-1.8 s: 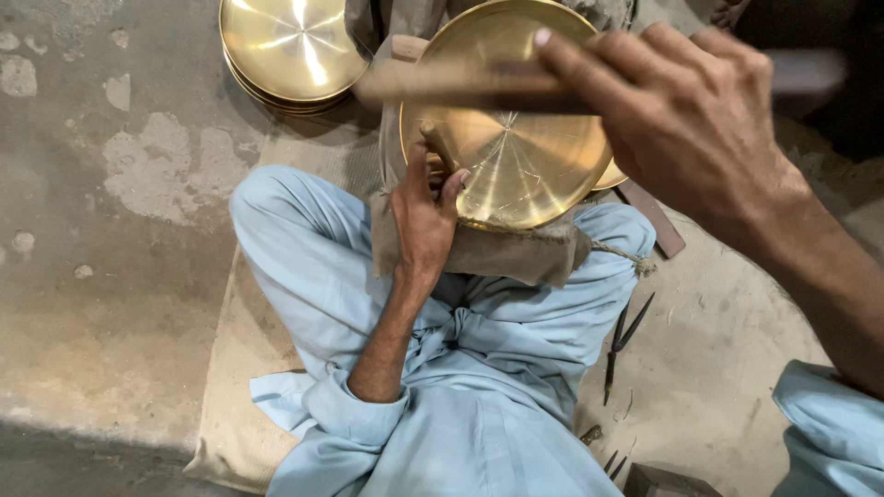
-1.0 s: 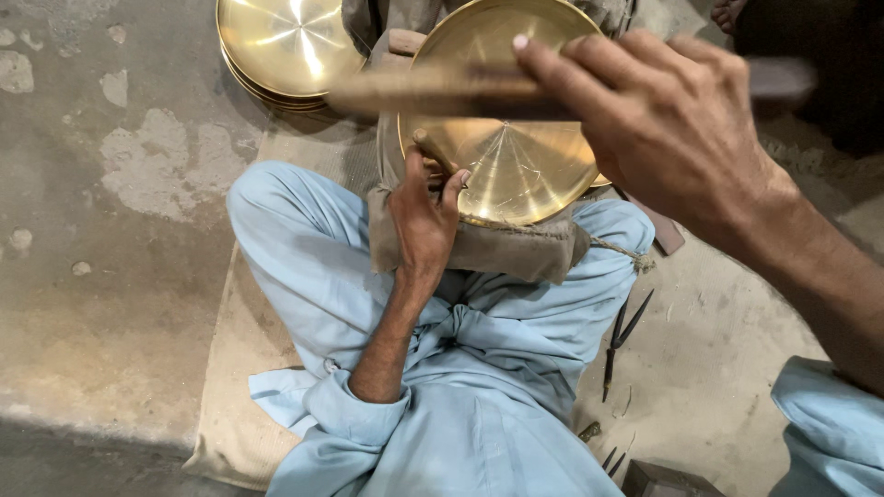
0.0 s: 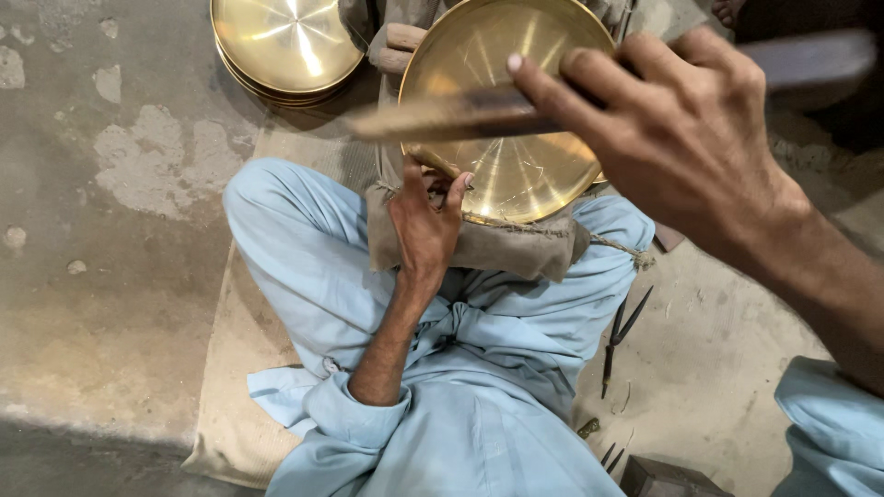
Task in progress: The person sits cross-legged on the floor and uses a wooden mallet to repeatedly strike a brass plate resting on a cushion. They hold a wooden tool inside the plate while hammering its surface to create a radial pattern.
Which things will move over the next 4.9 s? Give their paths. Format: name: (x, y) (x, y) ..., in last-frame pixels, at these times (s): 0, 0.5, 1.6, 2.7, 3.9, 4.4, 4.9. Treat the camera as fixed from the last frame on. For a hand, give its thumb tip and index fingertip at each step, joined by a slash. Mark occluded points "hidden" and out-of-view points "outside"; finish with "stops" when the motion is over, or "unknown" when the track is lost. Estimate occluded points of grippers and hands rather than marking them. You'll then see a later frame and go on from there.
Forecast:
long flat wooden mallet: (608, 97) (614, 91) (606, 106) (646, 97) (639, 103) (640, 107) (623, 96)
small rod-shaped chisel: (437, 163) (437, 166) (442, 167) (458, 153) (452, 162) (452, 167) (455, 170)
left hand: (466, 173)/(427, 149) (469, 176)/(426, 148) (471, 177)/(443, 163) (481, 172)/(459, 147) (478, 177)/(442, 146) (483, 182)/(449, 153) (485, 185)/(449, 152)
right hand: (574, 104)/(529, 66) (566, 100)/(519, 62) (591, 118)/(540, 79) (625, 102)/(570, 68) (625, 101)/(567, 71) (605, 117)/(559, 75) (612, 108)/(570, 67)

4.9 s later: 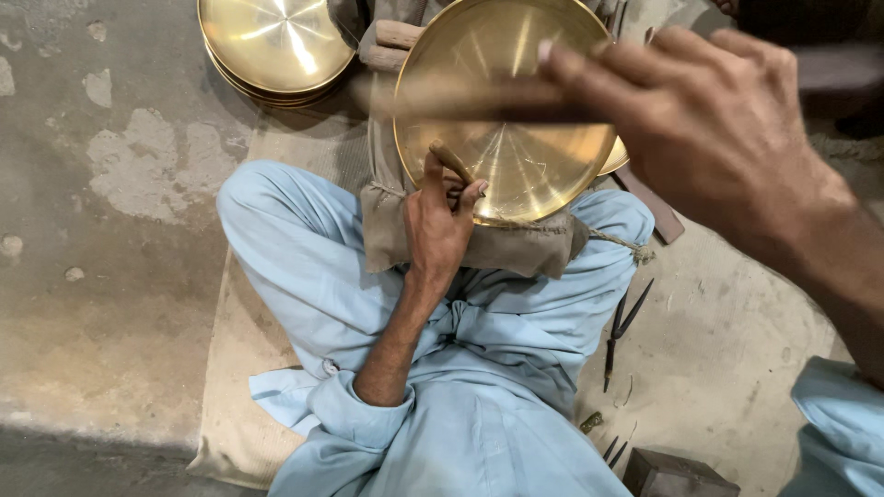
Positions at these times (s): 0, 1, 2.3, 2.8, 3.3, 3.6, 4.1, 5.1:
long flat wooden mallet: (622, 87) (583, 95) (587, 95) (605, 93) (605, 103) (589, 102) (652, 243) (623, 221)
small rod-shaped chisel: (453, 166) (455, 174) (456, 175) (460, 173) (464, 166) (369, 155) (377, 175) (434, 87)
left hand: (484, 180)/(446, 147) (487, 184)/(439, 149) (490, 186)/(455, 179) (493, 187)/(459, 174) (496, 182)/(464, 176) (405, 159)/(385, 139) (398, 168)/(388, 161) (459, 115)/(434, 59)
right hand: (611, 100)/(567, 59) (591, 113)/(555, 50) (590, 107)/(553, 67) (601, 103)/(559, 56) (612, 105)/(571, 50) (641, 149)/(635, 81) (572, 239)/(600, 231) (544, 234)/(554, 239)

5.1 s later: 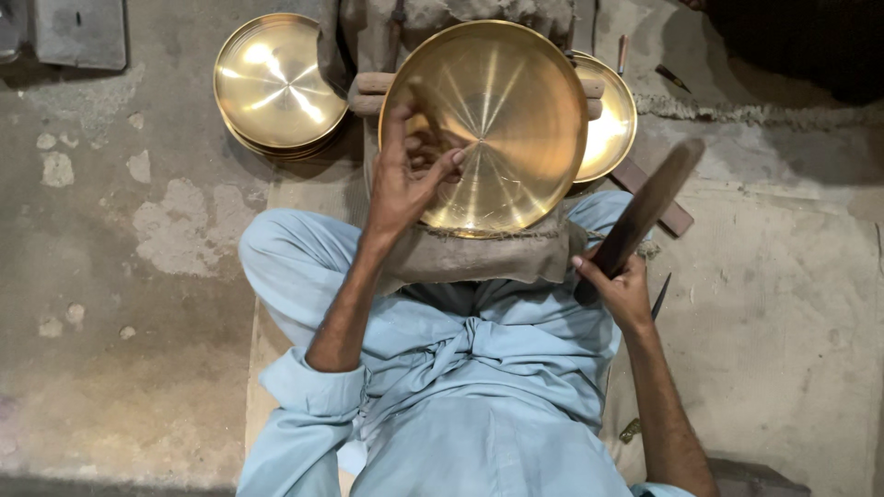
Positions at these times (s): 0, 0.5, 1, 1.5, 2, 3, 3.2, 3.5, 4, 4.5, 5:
long flat wooden mallet: (638, 221) (671, 209) (681, 170) (651, 150) (656, 135) (702, 119) (718, 107) (693, 129) (706, 149) (719, 149) (716, 154)
small rod-shaped chisel: (431, 121) (519, 130) (537, 138) (535, 145) (532, 142) (536, 151) (536, 151) (540, 156) (547, 160) (546, 166) (554, 167)
left hand: (458, 143)/(428, 97) (522, 164)/(524, 103) (531, 164)/(546, 115) (527, 168)/(541, 123) (523, 169)/(533, 125) (526, 177)/(544, 125) (528, 177)/(544, 126) (527, 178)/(550, 129) (535, 181)/(556, 131) (536, 184)/(560, 135) (534, 190)/(559, 147)
right hand: (560, 244)/(571, 249) (598, 246)/(616, 245) (641, 229)/(677, 202) (674, 195)/(697, 170) (683, 187)/(695, 149) (670, 191)/(697, 161) (683, 180)/(726, 132) (687, 188)/(713, 127) (694, 203)/(706, 158) (697, 214)/(714, 170) (678, 213)/(701, 186)

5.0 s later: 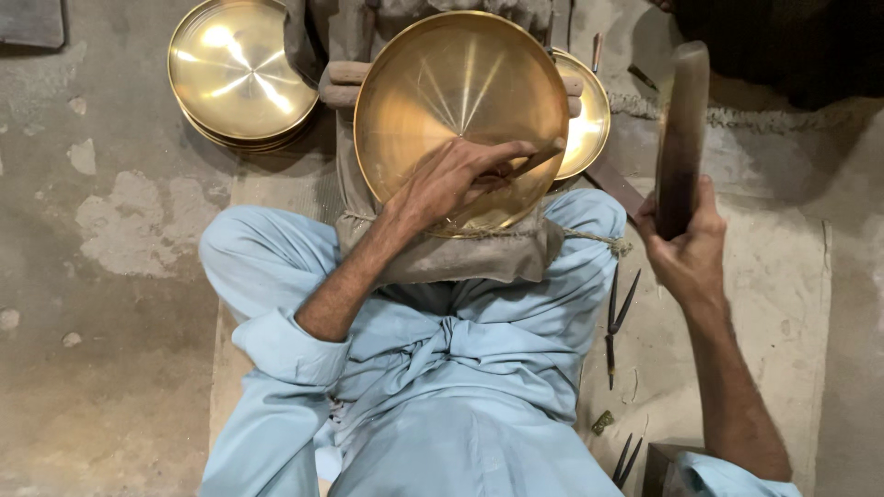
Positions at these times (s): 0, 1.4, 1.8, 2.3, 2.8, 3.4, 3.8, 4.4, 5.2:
long flat wooden mallet: (680, 155) (702, 150) (634, 191) (632, 201) (632, 224) (638, 217) (620, 220) (660, 227) (616, 264)
small rod-shaped chisel: (528, 164) (517, 170) (521, 170) (522, 172) (527, 178) (524, 183) (528, 191) (527, 198) (524, 202)
left hand: (508, 187)/(533, 144) (498, 192)/(522, 147) (497, 190)/(522, 149) (499, 193)/(527, 152) (498, 195)/(532, 160) (499, 195)/(538, 165) (504, 197)/(544, 178) (499, 200)/(537, 183) (501, 214)/(536, 189)
right hand: (645, 211)/(665, 185) (660, 220)/(690, 169) (646, 222)/(655, 175) (648, 235)/(652, 187) (633, 245)/(643, 206) (623, 255)/(646, 225) (632, 260)/(651, 221) (612, 263)/(630, 242) (601, 265)/(615, 241)

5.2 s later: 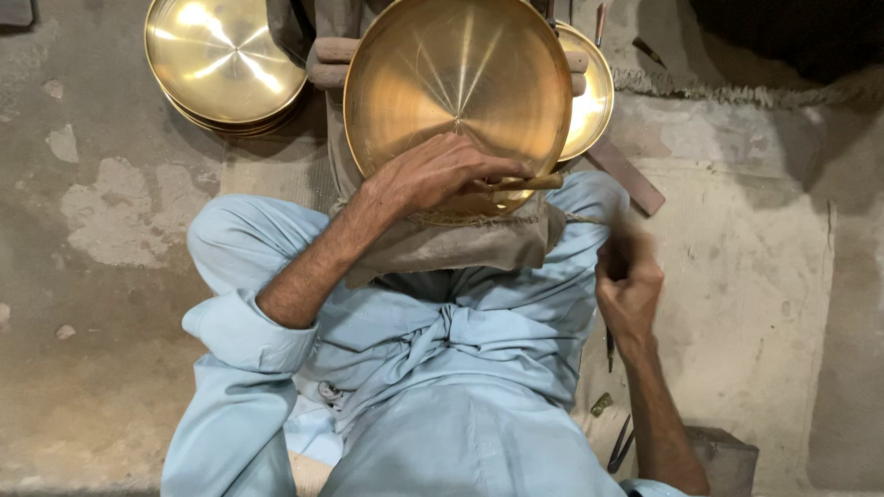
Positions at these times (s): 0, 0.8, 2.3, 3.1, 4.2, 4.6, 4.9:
long flat wooden mallet: (616, 246) (616, 192) (641, 191) (600, 205) (620, 206) (640, 202) (594, 219)
small rod-shaped chisel: (524, 184) (508, 163) (507, 159) (506, 164) (507, 167) (509, 174) (511, 179)
left hand: (499, 196)/(535, 170) (485, 183)/(513, 138) (485, 180)/(511, 135) (485, 184)/(514, 149) (484, 198)/(514, 144) (484, 202)/(515, 158) (482, 188)/(520, 162)
right hand: (601, 246)/(616, 222) (604, 241)/(636, 189) (620, 240)/(648, 176) (617, 246)/(638, 185) (614, 258)/(644, 194) (612, 253)/(643, 195) (605, 256)/(632, 199)

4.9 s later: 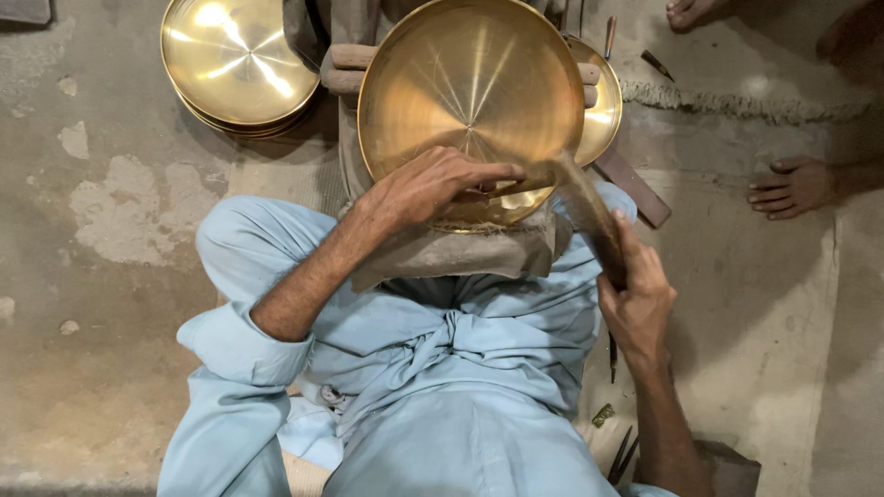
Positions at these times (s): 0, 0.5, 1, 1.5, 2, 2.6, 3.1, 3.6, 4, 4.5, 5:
long flat wooden mallet: (598, 229) (596, 234) (593, 235) (642, 221) (614, 233) (629, 229) (597, 231) (593, 233) (600, 234) (592, 233) (591, 229)
left hand: (486, 195)/(526, 170) (482, 187)/(522, 171) (478, 187)/(518, 171) (478, 197)/(512, 170) (472, 195)/(515, 171) (478, 191)/(519, 171) (467, 185)/(515, 175) (465, 185)/(512, 176) (472, 192)/(512, 175) (464, 182)/(516, 173) (468, 191)/(505, 171)
right hand: (608, 266)/(636, 210) (601, 272)/(628, 215) (594, 270)/(624, 210) (606, 264)/(660, 216) (603, 265)/(639, 211) (603, 263)/(645, 211) (608, 265)/(631, 215) (599, 277)/(620, 221) (592, 270)/(628, 223) (599, 270)/(619, 217) (598, 269)/(621, 215)

